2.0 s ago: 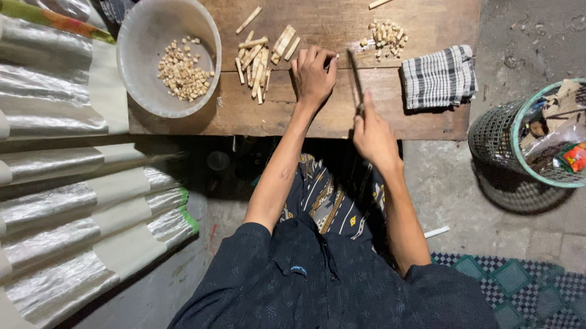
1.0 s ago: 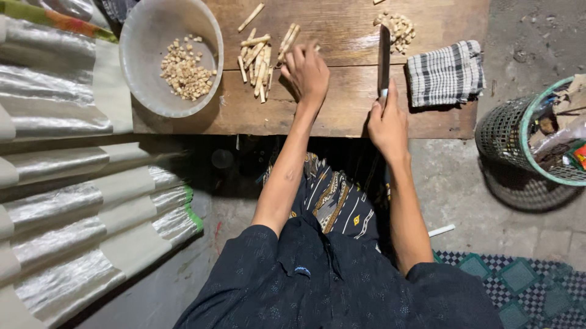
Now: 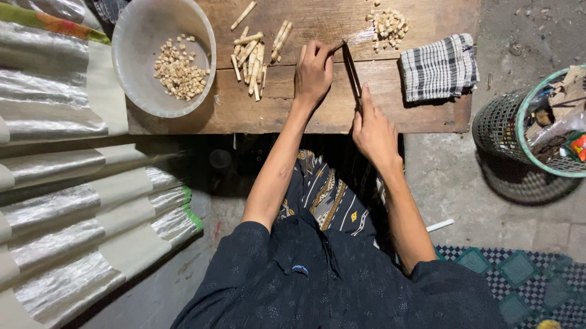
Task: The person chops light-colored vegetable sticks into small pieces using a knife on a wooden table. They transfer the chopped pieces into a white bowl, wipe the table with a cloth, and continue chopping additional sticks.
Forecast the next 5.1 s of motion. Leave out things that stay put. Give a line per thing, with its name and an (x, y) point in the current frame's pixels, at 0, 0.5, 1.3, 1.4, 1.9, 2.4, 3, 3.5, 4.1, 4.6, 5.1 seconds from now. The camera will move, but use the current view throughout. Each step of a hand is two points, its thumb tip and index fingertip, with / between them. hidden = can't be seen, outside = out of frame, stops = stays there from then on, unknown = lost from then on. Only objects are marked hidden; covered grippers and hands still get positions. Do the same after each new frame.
kitchen knife: (353, 78) (353, 78) (350, 75) (350, 78) (350, 79) (356, 73) (350, 83) (345, 90) (374, 57) stops
small bundle of pale vegetable sticks: (281, 39) (281, 39) (281, 39) (281, 39) (281, 39) (281, 39) (281, 39) (284, 32) (311, 37) (284, 38) (268, 44)
left hand: (329, 57)/(334, 46) (330, 56)/(334, 46) (332, 55)/(333, 49) (330, 56)/(332, 49) (330, 55)/(327, 50) (328, 55)/(324, 53) (333, 62)/(338, 47) (298, 45)/(287, 24) (307, 40)/(306, 36) (290, 44)/(279, 29) (272, 47)/(258, 32)
right hand: (359, 116)/(368, 84) (358, 113)/(369, 81) (355, 116)/(365, 84) (355, 117)/(364, 86) (353, 116)/(364, 83) (356, 113)/(369, 80) (359, 119)/(361, 86) (362, 119)/(364, 90) (368, 95)/(386, 69) stops

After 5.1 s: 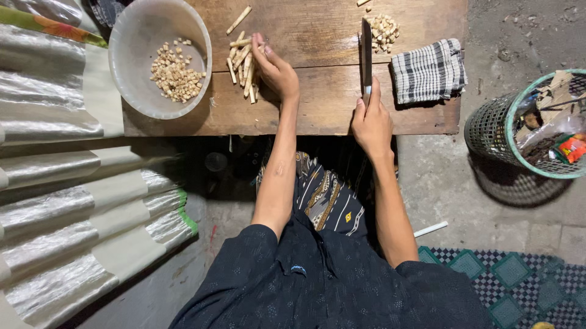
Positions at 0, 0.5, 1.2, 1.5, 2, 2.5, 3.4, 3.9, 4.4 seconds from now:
kitchen knife: (367, 60) (366, 60) (366, 60) (353, 66) (340, 68) (349, 70) (347, 80) stops
pale vegetable stick: hidden hidden (321, 39) (321, 39) (314, 42) (329, 48) (326, 53) stops
left hand: (267, 50)/(253, 36) (273, 48)/(264, 39) (275, 47)/(270, 39) (284, 49)/(281, 38) (315, 50)/(316, 39) (325, 55)/(323, 48) stops
right hand: (361, 101)/(377, 74) (361, 101)/(376, 75) (360, 102)/(375, 76) (353, 103)/(365, 75) (343, 104)/(351, 77) (351, 107)/(361, 78) (350, 117)/(358, 85) (352, 116)/(361, 85) (351, 111)/(360, 80)

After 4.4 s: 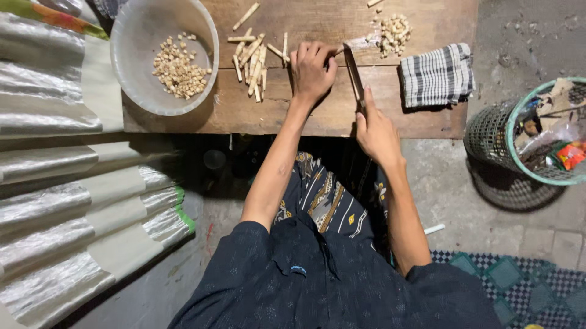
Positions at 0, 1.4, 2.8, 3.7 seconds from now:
thin pale vegetable stick: (285, 48) (285, 48) (285, 42) (338, 47)
left hand: (331, 57)/(333, 49) (333, 56)/(329, 51) (300, 50)/(292, 39) (329, 57)/(332, 49)

